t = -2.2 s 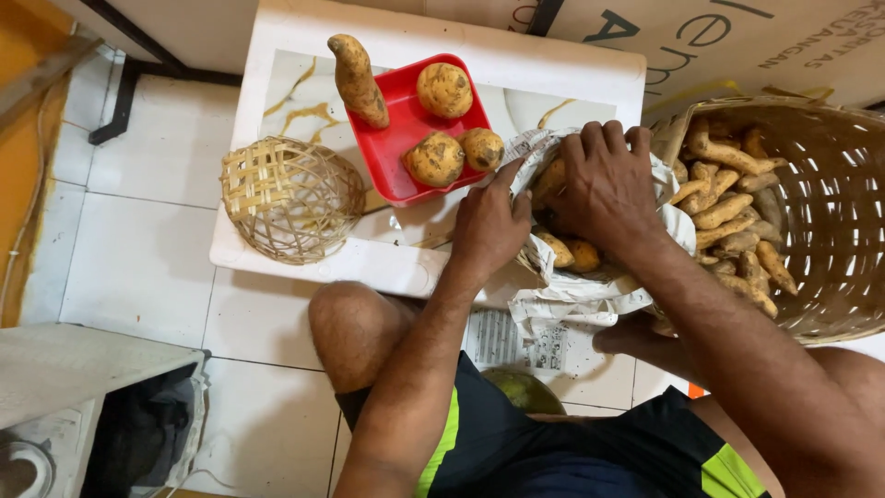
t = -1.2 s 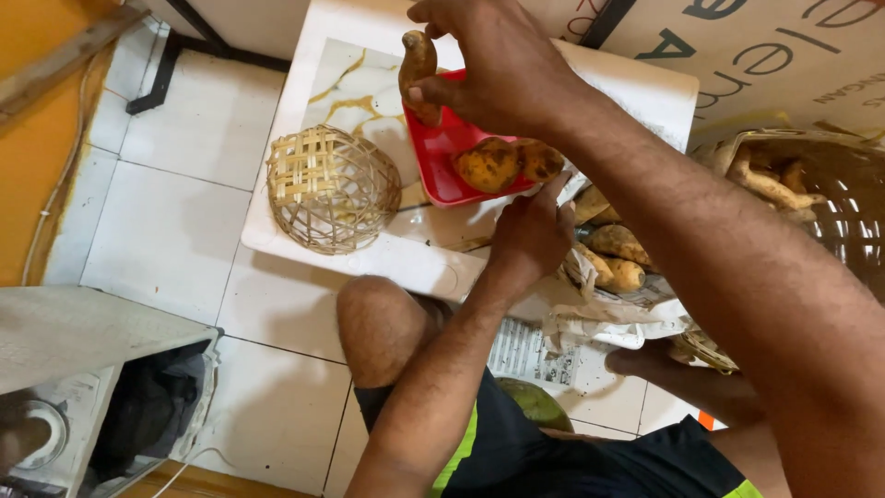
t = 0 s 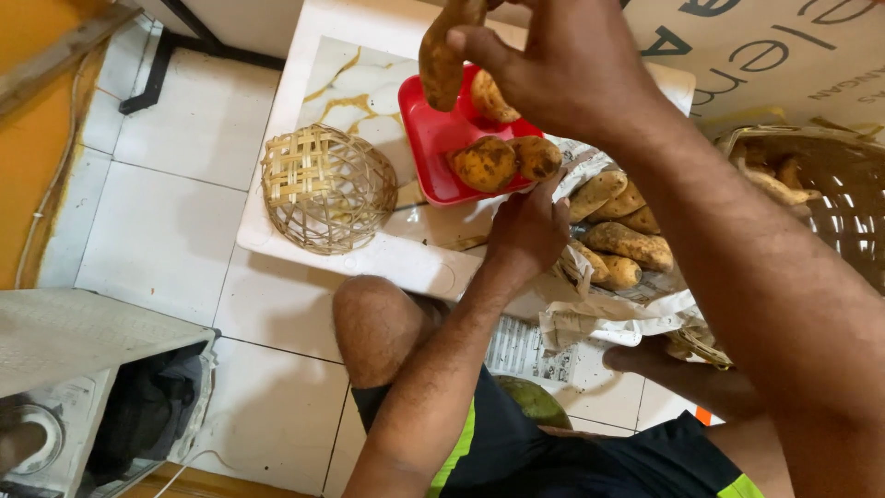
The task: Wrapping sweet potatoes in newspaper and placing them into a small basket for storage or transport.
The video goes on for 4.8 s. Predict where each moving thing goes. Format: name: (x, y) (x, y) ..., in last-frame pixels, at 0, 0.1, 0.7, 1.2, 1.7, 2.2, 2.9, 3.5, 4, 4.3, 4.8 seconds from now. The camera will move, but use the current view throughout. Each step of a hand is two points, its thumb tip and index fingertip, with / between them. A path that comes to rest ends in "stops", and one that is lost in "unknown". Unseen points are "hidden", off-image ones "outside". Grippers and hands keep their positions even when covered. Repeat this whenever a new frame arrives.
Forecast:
long slender sweet potato: (448, 53) (481, 60) (603, 229) (578, 224) (568, 225) (590, 235) (622, 250) (662, 209) (710, 158) (616, 219) hidden
left hand: (557, 208)/(559, 175) (555, 208)/(557, 175) (565, 206)/(568, 175) (563, 201)/(571, 175) (566, 190)/(569, 176) (592, 203)/(553, 176) (580, 221)/(561, 178) (588, 222)/(565, 175) (582, 193)/(566, 172) (570, 190)/(567, 180) (577, 185)/(573, 175)
right hand: (458, 47)/(467, 55) (509, 20)/(501, 55) (639, 256)/(619, 227) (591, 241)/(583, 232) (582, 249)/(579, 241) (577, 240)/(583, 234) (610, 229)/(597, 219) (587, 238)/(576, 220) (742, 132)/(695, 102) (615, 237)/(628, 216) (590, 228)/(583, 222)

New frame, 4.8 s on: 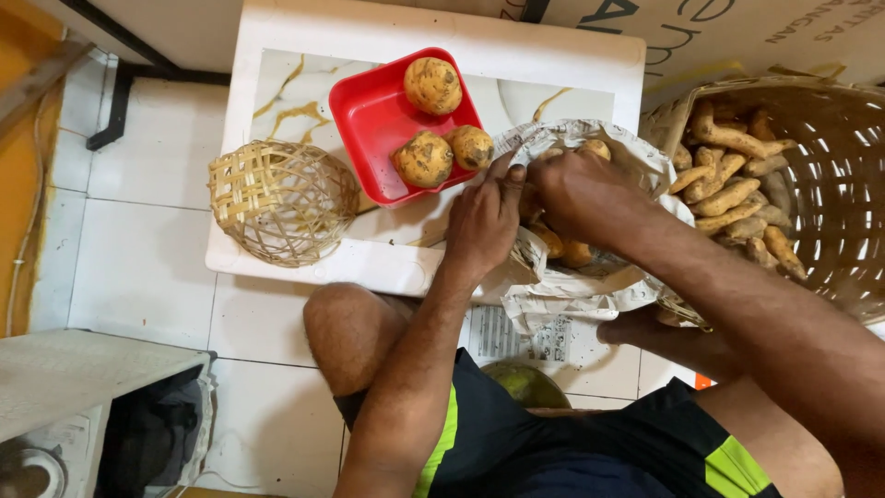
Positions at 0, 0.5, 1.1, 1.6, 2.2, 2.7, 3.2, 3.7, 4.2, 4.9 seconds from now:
small tapered sweet potato: (470, 147) (470, 147) (470, 147) (470, 147) (470, 147) (470, 147) (470, 147) (472, 144) (475, 136) (501, 120)
left hand: (518, 168)/(520, 158) (524, 174)/(517, 155) (526, 173)/(515, 150) (528, 170)/(515, 160) (535, 175)/(513, 164) (523, 210)/(512, 160) (522, 207)/(509, 170) (525, 201)/(504, 209) (521, 203)/(496, 187) (520, 203)/(501, 169)
right hand: (547, 208)/(541, 203) (545, 206)/(541, 208) (538, 219)/(522, 184) (549, 256)/(549, 249) (576, 257)/(558, 242) (550, 185)/(539, 167) (532, 161)/(512, 124) (495, 176)/(469, 125) (501, 168)/(478, 115) (526, 148)/(517, 87)

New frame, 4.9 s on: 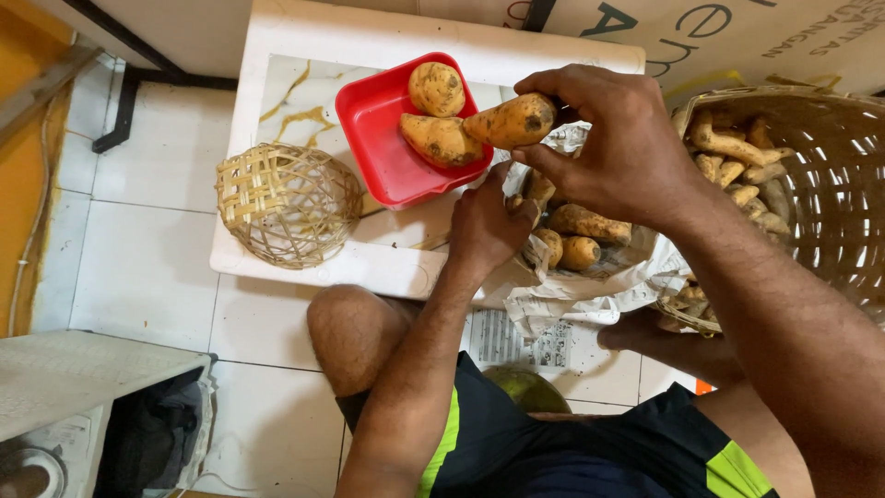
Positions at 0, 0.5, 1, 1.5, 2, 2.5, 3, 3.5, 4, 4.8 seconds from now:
small tapered sweet potato: (512, 122) (581, 118) (565, 226) (555, 216) (550, 214) (555, 210) (556, 214) (556, 211) (560, 215) (565, 215)
crumpled newspaper sheet: (592, 277) (594, 275) (588, 276) (584, 277) (586, 284) (583, 283) (585, 285) (582, 284) (583, 285) (564, 292)
left hand: (527, 205)/(508, 171) (543, 183)/(512, 163) (532, 205)/(515, 170) (530, 199)/(514, 166) (570, 206)/(519, 158) (571, 214)/(517, 157) (570, 218)/(523, 163) (566, 216)/(516, 157) (579, 223)/(519, 160) (537, 195)/(525, 169)
right hand: (536, 150)/(530, 89) (586, 147)/(590, 75) (588, 232)/(573, 226) (578, 226)/(555, 208) (577, 238)/(579, 222) (596, 250)/(604, 237) (603, 262)/(596, 231) (606, 251)/(592, 244) (596, 271)/(589, 250) (561, 255)/(580, 268)

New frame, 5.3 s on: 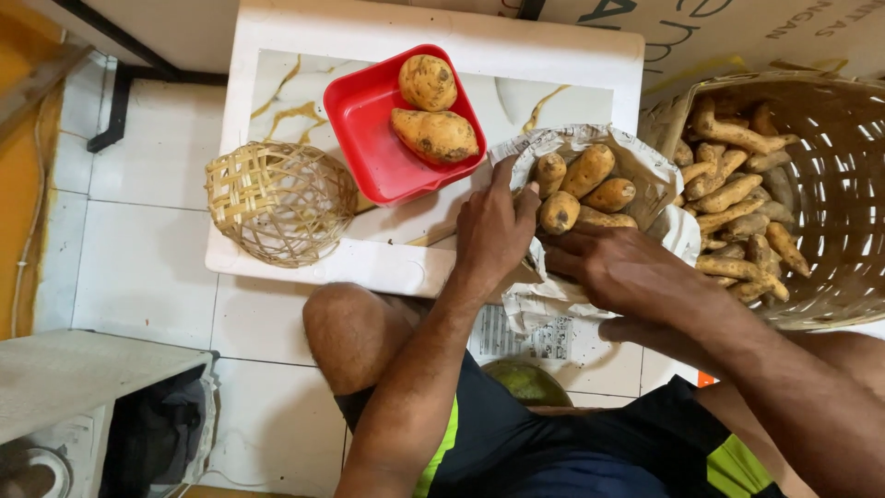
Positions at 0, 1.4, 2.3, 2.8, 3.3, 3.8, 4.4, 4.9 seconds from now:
small tapered sweet potato: (559, 212) (562, 220) (553, 223) (556, 223) (565, 229) stops
fat pointed sweet potato: (436, 136) (436, 136) (436, 136) (436, 136) (434, 136) (426, 133) (540, 130) (573, 196)
crumpled newspaper sheet: (556, 290) (587, 280) stops
left hand: (532, 192)/(519, 165) (534, 195)/(520, 167) (528, 211)/(514, 167) (526, 206)/(512, 171) (529, 205)/(509, 214) (533, 207)/(513, 221) (523, 193)/(513, 166) (524, 179)/(516, 168)
right hand: (586, 295)/(599, 288) (588, 237)/(576, 225) (592, 244)/(581, 233) (575, 248)/(566, 229) (448, 148)/(462, 114) (420, 148)/(441, 112) (557, 156)/(563, 94) (599, 192)/(600, 167)

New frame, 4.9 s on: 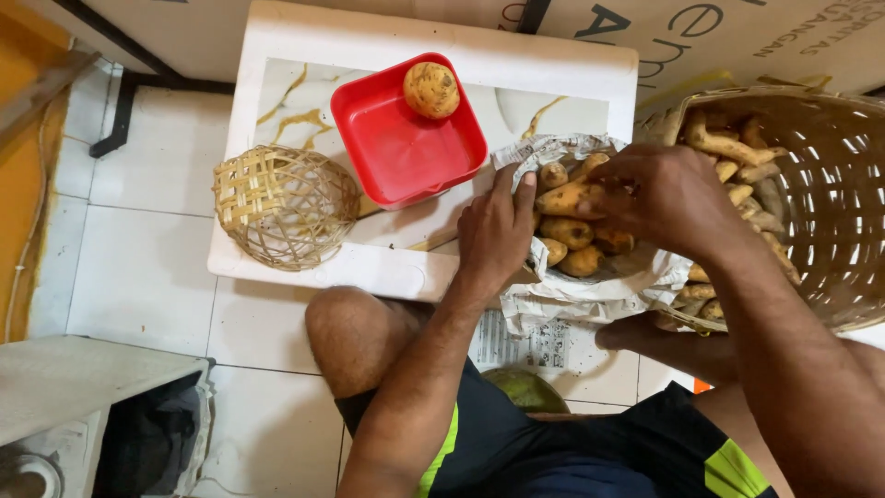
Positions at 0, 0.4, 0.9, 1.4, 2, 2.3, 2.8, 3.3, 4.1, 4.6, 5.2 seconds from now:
fat pointed sweet potato: (575, 201) (572, 202) (595, 189) (566, 206) (553, 209) (555, 206) (554, 205) (548, 203) (541, 205) (553, 206) (568, 208)
round sweet potato: (431, 90) (431, 90) (431, 90) (431, 90) (431, 90) (431, 90) (431, 90) (431, 90) (431, 90) (424, 91) (484, 74)
crumpled newspaper sheet: (589, 281) (588, 284) (590, 282) (589, 284) (590, 284) (590, 283) (588, 283) (587, 284) (580, 283) (567, 286) (583, 287)
left hand: (527, 184)/(518, 173) (529, 181)/(520, 172) (533, 180)/(526, 175) (529, 180)/(522, 175) (525, 179)/(521, 173) (526, 177)/(522, 173) (527, 178)/(521, 173) (572, 207)/(520, 168) (564, 208)/(517, 171) (557, 209)/(525, 186) (550, 194)/(525, 171)
right hand: (600, 197)/(602, 173) (593, 219)/(589, 182) (598, 219)/(594, 167) (594, 224)/(574, 188) (587, 221)/(561, 184) (586, 215)/(565, 193) (588, 208)/(574, 202) (592, 217)/(585, 212) (491, 118)/(479, 79) (437, 98)/(431, 65) (487, 106)/(501, 54)

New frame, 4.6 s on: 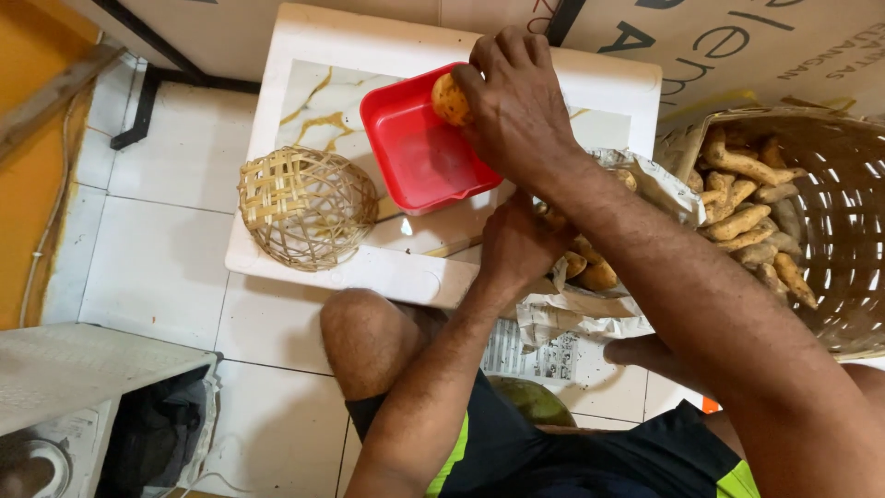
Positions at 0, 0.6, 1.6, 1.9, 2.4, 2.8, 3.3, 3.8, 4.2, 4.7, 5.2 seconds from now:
fat pointed sweet potato: (579, 218) (594, 221) (609, 225) (612, 226) (606, 225) (606, 225) (606, 225) (606, 225) hidden hidden hidden
round sweet potato: (455, 98) (519, 85) (654, 244) (624, 288) (599, 294) (592, 284) (592, 284) hidden hidden hidden hidden
crumpled newspaper sheet: (588, 299) (604, 301) (603, 302) (592, 308) (585, 320) (595, 314) (598, 318) (616, 270) (602, 229) (607, 231) (612, 223)
left hand: (582, 221)/(549, 197) (576, 206)/(550, 182) (589, 204)/(552, 183) (587, 199)/(553, 182) (574, 193)/(555, 182) (552, 184)/(548, 176) (540, 180)/(539, 172) (535, 179)/(542, 169) (508, 183)/(513, 172) (507, 168)/(514, 173) (556, 272)/(561, 211)
right hand: (467, 106)/(464, 72) (520, 116)/(539, 66) (656, 266)/(675, 231) (632, 320)/(636, 289) (614, 320)/(612, 291) (632, 312)/(658, 271) (647, 358)/(646, 332) (738, 284)/(690, 248) (734, 255)/(680, 213) (552, 298)/(554, 233) (568, 277)/(592, 200)

